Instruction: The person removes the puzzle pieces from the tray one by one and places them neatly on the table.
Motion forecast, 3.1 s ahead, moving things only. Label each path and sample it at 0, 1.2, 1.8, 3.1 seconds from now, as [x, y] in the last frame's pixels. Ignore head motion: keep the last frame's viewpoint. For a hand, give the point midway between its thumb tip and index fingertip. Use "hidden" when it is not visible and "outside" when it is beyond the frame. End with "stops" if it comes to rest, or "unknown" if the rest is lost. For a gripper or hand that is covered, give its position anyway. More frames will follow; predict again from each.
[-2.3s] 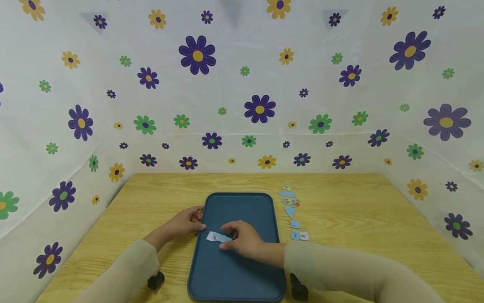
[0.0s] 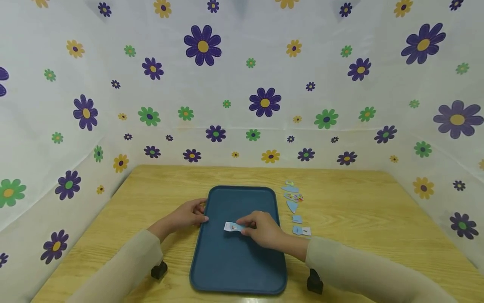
light blue puzzle piece with white end: [234, 227] [288, 234] [299, 245] [304, 255]
right hand: [241, 225] [291, 231] [303, 241] [306, 252]

